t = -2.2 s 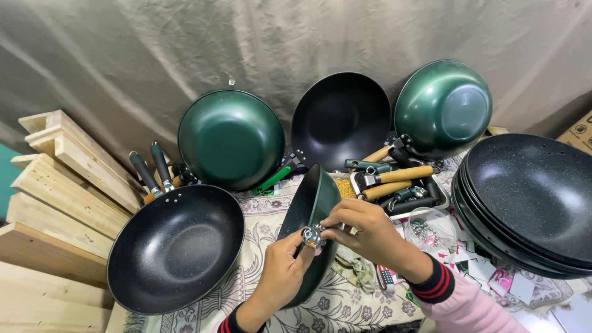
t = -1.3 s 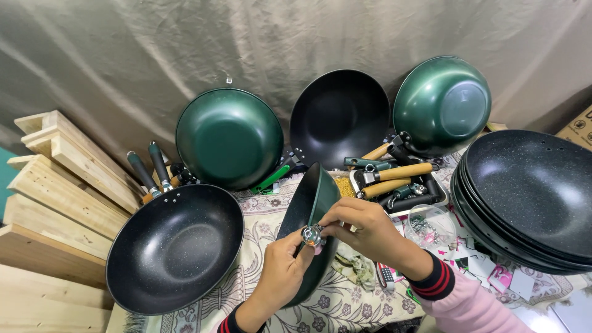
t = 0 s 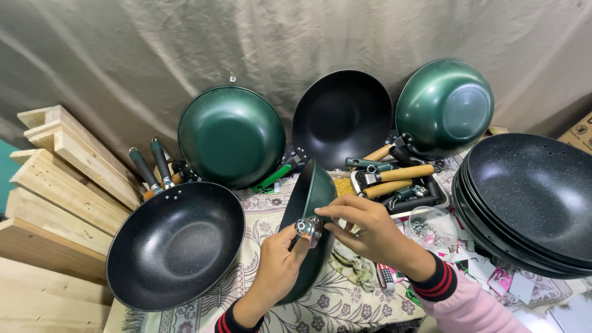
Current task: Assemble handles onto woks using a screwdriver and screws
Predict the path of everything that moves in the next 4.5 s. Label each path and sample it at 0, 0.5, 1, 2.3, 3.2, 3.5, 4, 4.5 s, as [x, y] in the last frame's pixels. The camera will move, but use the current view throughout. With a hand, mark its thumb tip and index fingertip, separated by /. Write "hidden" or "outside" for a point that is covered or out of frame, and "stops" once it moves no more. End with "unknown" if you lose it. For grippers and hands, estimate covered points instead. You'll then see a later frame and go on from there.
right hand: [327, 225]/[317, 211] [323, 225]/[317, 213] [323, 224]/[320, 219] [325, 228]/[317, 224] [326, 219]/[324, 222] stops

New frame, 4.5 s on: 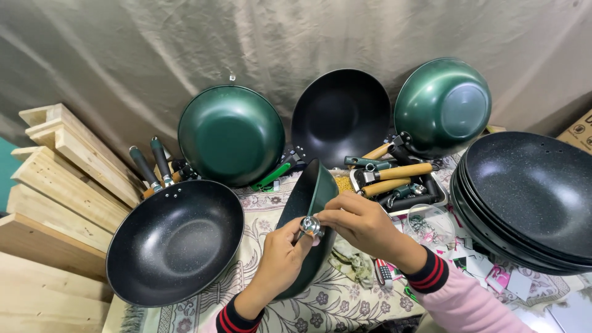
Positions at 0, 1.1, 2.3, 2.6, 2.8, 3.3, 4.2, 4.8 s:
left hand: [313, 229]/[317, 242] [312, 227]/[318, 233] [312, 229]/[319, 228] [312, 229]/[316, 227] [310, 229]/[317, 229] [315, 230]/[315, 243] [312, 232]/[321, 232] [314, 235]/[319, 225]

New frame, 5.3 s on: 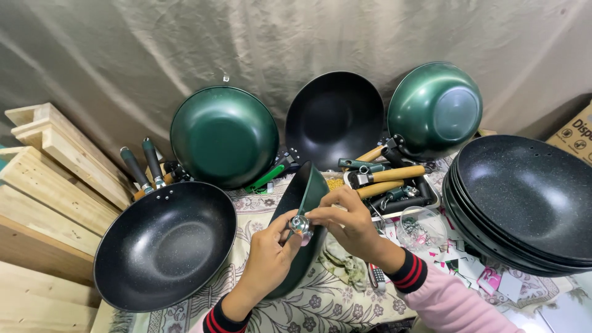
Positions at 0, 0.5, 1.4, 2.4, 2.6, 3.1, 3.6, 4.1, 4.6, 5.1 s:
green wok with dark green handle: [297, 228] [299, 229] [298, 230] [293, 232] [293, 230] [300, 221] [301, 221] [300, 223] [295, 224] [285, 224]
left hand: [302, 233]/[305, 214] [302, 235]/[305, 214] [311, 239]/[304, 207] [308, 245]/[296, 247] [307, 240]/[298, 246] [294, 227]/[276, 243] [293, 226]/[275, 243] [294, 228]/[278, 244] [294, 230]/[287, 237] [296, 233]/[283, 244]
right hand: [317, 215]/[308, 214] [316, 219]/[314, 216] [312, 222]/[314, 215] [335, 216]/[316, 209] [325, 212]/[316, 212] [389, 187]/[380, 178] [421, 222]/[410, 224] [420, 229]/[418, 233] [417, 219]/[414, 216] [327, 173]/[323, 170]

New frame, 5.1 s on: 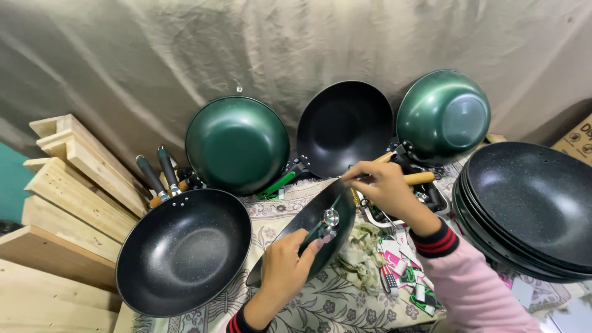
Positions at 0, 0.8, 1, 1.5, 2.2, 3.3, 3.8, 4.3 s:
green wok with dark green handle: [308, 232] [299, 235] [300, 235] [304, 237] [308, 236] [307, 213] stops
left hand: [320, 241]/[307, 251] [319, 244]/[311, 248] [320, 243]/[310, 249] [320, 245]/[312, 250] [315, 242]/[315, 237] [300, 228]/[303, 228] [303, 229]/[307, 230] [309, 230]/[311, 229]
right hand: [348, 183]/[344, 179] [319, 229]/[304, 235] [317, 231]/[303, 235] [322, 231]/[305, 237] [326, 195]/[306, 195] [430, 235]/[425, 236] [432, 232]/[427, 231] [427, 232]/[432, 230]

